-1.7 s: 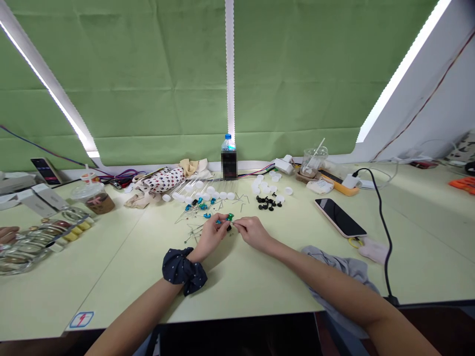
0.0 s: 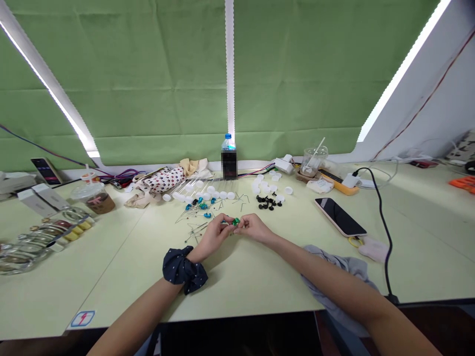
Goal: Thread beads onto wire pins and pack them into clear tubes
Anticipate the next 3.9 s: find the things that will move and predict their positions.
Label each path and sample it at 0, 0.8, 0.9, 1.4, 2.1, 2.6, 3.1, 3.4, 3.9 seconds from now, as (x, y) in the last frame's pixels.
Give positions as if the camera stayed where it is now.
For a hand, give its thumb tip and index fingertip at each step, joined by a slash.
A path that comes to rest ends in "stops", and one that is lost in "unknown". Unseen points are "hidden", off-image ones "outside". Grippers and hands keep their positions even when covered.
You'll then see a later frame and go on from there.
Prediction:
green bead on a wire pin: (236, 222) (234, 220) (234, 221) (233, 219) (209, 220) (217, 226) (214, 223) stops
left hand: (235, 226)/(233, 224) (234, 225)/(231, 223) (234, 225)/(232, 223) (233, 223)/(231, 221) (210, 222)/(208, 221) (216, 229)/(214, 223) (206, 226)/(207, 224) (203, 216)/(206, 212) (204, 211)/(205, 211)
right hand: (232, 233)/(240, 230) (233, 231)/(236, 229) (233, 232)/(237, 229) (233, 231)/(234, 226) (240, 225)/(237, 226) (244, 227)/(244, 232) (249, 231)/(244, 233) stops

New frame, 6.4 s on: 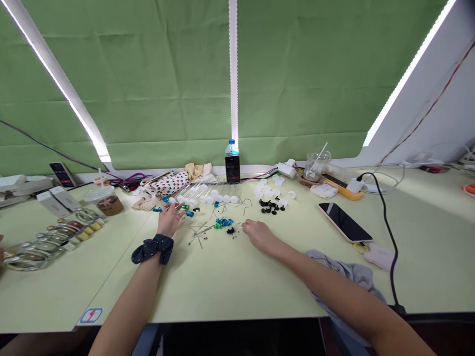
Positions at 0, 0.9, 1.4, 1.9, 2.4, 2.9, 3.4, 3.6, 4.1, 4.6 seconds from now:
bunch of wire pins with blue beads: (174, 207) (173, 210) (205, 222) (211, 225) (212, 226) (210, 225) (212, 226) (212, 227) (212, 226) (209, 224)
black bead: (197, 210) (201, 202) (232, 214) (233, 217) (234, 215) (226, 212) (229, 213) (230, 214) (233, 219) (229, 215)
green bead on a wire pin: (185, 208) (190, 205) (226, 218) (225, 224) (224, 232) (223, 240) (224, 241) (225, 242) (223, 244) (220, 242)
left hand: (176, 201)/(172, 204) (178, 205)/(181, 203) (222, 220)/(223, 214) (228, 222)/(231, 215) (228, 222)/(227, 214) (222, 220)/(221, 221) (224, 221)/(224, 221) (225, 223)/(226, 220) (226, 225)/(229, 221) (224, 222)/(226, 219)
right hand: (250, 229)/(247, 234) (245, 226)/(244, 231) (236, 220)/(232, 220) (237, 220)/(234, 221) (236, 223)/(234, 224) (236, 224)/(232, 222) (236, 224)/(232, 224) (235, 226)/(232, 226) (235, 228)/(236, 233) (234, 230)/(228, 225)

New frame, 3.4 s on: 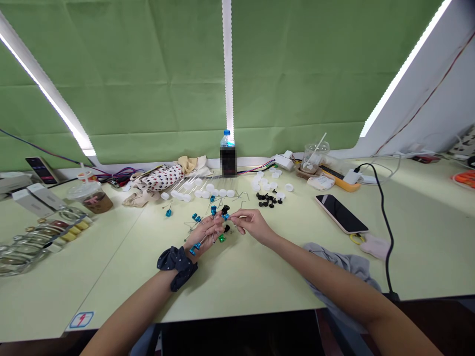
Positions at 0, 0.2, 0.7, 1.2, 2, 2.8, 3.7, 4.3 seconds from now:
black bead: (225, 209) (226, 210) (229, 214) (226, 211) (228, 212) (234, 218) stops
left hand: (220, 217)/(220, 217) (221, 219)/(222, 216) (223, 221)/(225, 217) (220, 219)/(222, 214) (224, 220)/(226, 216) (226, 222)/(230, 221) stops
right hand: (232, 220)/(229, 220) (232, 222)/(229, 222) (232, 224)/(232, 228) (231, 226)/(225, 221) (231, 222)/(233, 224) (228, 231)/(239, 226) (228, 230)/(237, 226) (231, 224)/(229, 227)

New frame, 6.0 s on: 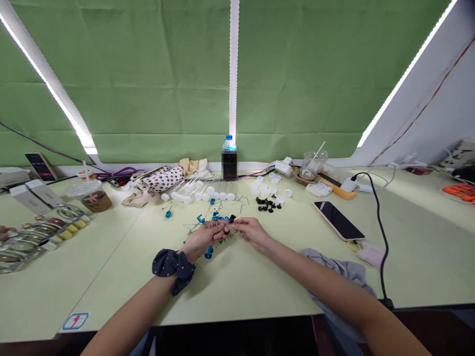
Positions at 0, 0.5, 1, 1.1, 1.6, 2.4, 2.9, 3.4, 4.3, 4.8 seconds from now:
bunch of wire pins with blue beads: hidden (212, 230) (203, 223) (202, 223) (206, 226) (208, 228) (206, 232) (206, 233) (206, 253) (206, 252)
right hand: (231, 225)/(232, 225) (231, 229)/(233, 230) (231, 233)/(234, 234) (231, 230)/(233, 232) (232, 220)/(230, 221) (232, 222)/(230, 225) (230, 227)/(225, 230) (230, 228)/(226, 232) (226, 237)/(235, 235) (227, 235)/(229, 239)

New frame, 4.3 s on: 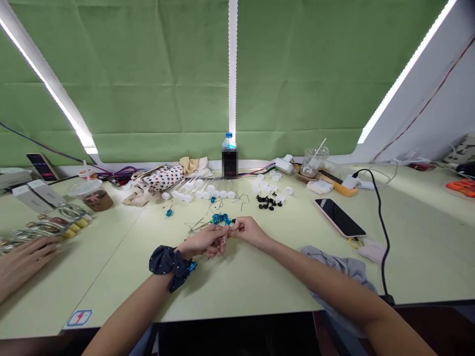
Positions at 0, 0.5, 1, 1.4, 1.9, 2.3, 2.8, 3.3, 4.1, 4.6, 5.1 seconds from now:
bunch of wire pins with blue beads: (206, 251) (206, 250) (205, 249) (206, 248) (205, 247) (205, 245) (208, 251) (208, 252) (194, 228) (200, 228) (203, 231)
green bead on a wire pin: hidden hidden hidden hidden hidden (214, 247) hidden hidden hidden (226, 235) (235, 217)
left hand: (230, 226)/(224, 242) (229, 226)/(224, 242) (229, 224)/(224, 243) (228, 222)/(224, 239) (229, 222)/(224, 239) (227, 218)/(224, 234) (227, 220)/(224, 232) (227, 221)/(226, 233) (208, 204)/(205, 224) (211, 210)/(206, 233) (220, 212)/(225, 224)
right hand: (227, 235)/(236, 233) (228, 233)/(229, 237) (227, 236)/(230, 233) (227, 232)/(229, 231) (228, 230)/(228, 232) (229, 229)/(230, 229) (230, 224)/(232, 228) (229, 225)/(224, 223) (227, 235)/(226, 235) (223, 242)/(222, 245) (234, 220)/(234, 219)

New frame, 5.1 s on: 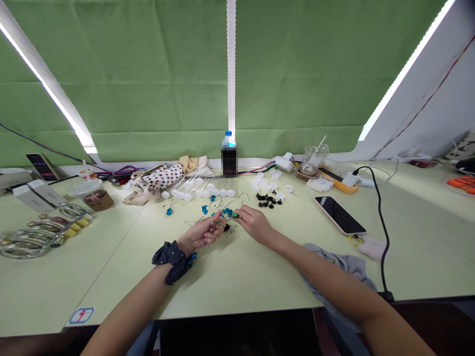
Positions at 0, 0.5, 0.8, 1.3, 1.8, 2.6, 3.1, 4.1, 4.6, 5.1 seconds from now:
bunch of wire pins with blue beads: (203, 229) (203, 229) (203, 227) (219, 221) (230, 234) (232, 233) (230, 237) (221, 226) (222, 224) (221, 222)
left hand: (220, 210)/(225, 222) (227, 221)/(231, 224) (226, 219)/(228, 221) (226, 223)/(224, 231) (220, 227)/(224, 232) (221, 229)/(225, 235) (228, 225)/(232, 222) (228, 227)/(232, 212) stops
right hand: (234, 218)/(234, 217) (234, 217)/(233, 209) (233, 218)/(232, 220) (233, 220)/(231, 222) (233, 224)/(233, 227) (231, 225)/(233, 225) (235, 221)/(239, 224) (232, 225)/(235, 227) (231, 227)/(234, 225) (230, 227)/(233, 224)

